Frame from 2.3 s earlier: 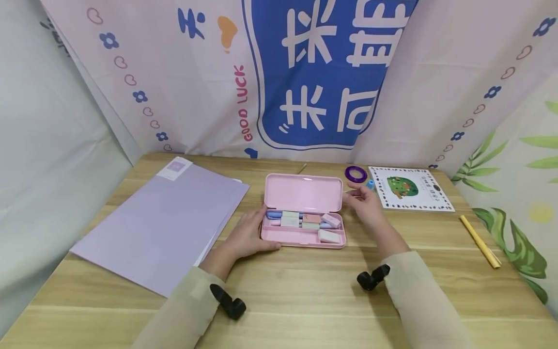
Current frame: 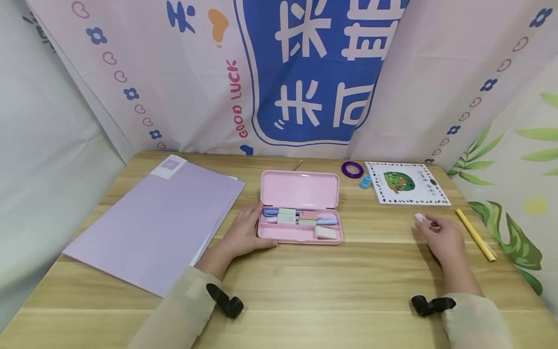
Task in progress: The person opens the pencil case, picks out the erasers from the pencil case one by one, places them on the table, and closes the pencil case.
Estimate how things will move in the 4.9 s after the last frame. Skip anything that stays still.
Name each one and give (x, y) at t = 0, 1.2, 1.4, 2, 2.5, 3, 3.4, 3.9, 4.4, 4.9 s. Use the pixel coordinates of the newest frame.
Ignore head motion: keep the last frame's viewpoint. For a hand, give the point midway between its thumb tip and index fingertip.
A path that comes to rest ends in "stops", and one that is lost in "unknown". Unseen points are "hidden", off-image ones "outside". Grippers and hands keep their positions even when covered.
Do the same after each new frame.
white eraser: (326, 233) (323, 224) (332, 216) (396, 214) (407, 221) stops
pale green eraser: (307, 222) (307, 222) (307, 222) (307, 222) (307, 222) (307, 222) (307, 222) (307, 223) (314, 219) (383, 212)
right hand: (412, 217) (314, 227) (325, 217) (389, 216) (401, 223) (364, 214) (317, 218) (305, 222) (313, 222) (378, 213)

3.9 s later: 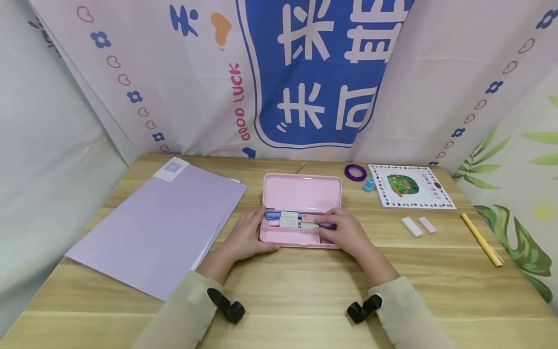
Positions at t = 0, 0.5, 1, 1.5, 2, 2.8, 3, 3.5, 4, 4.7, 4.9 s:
pale green eraser: (310, 226) (316, 223) (387, 216) (398, 228) stops
salmon pink eraser: (310, 219) (310, 219) (310, 219) (310, 219) (310, 219) (309, 219) (308, 218) (341, 216) (387, 227) stops
right hand: (307, 226) (315, 225) (381, 216) (392, 228) (364, 218) (303, 218) (302, 219) (334, 217) (379, 227) (369, 223) (344, 220)

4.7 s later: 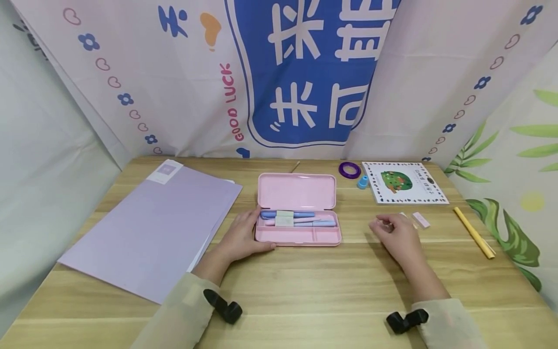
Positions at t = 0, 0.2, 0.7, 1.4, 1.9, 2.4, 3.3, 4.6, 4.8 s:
pale gray eraser: (284, 222) (284, 222) (284, 222) (284, 222) (305, 215) (385, 215) (437, 239) stops
right hand: (363, 220) (339, 218) (286, 223) (280, 222) (300, 216) (379, 217) (431, 241) (289, 215) (282, 216)

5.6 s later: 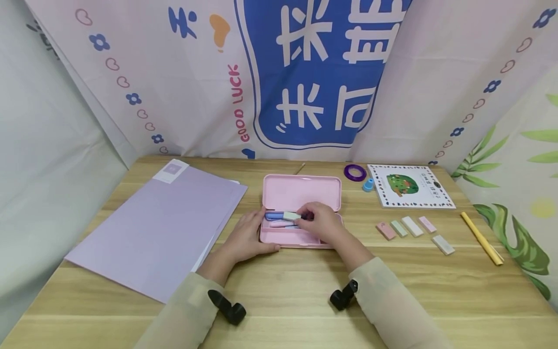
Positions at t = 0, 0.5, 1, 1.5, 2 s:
pale green eraser: (292, 216) (342, 216) (417, 234) (423, 246) hidden
right hand: (289, 219) (338, 218) (410, 236) (416, 248) (393, 227)

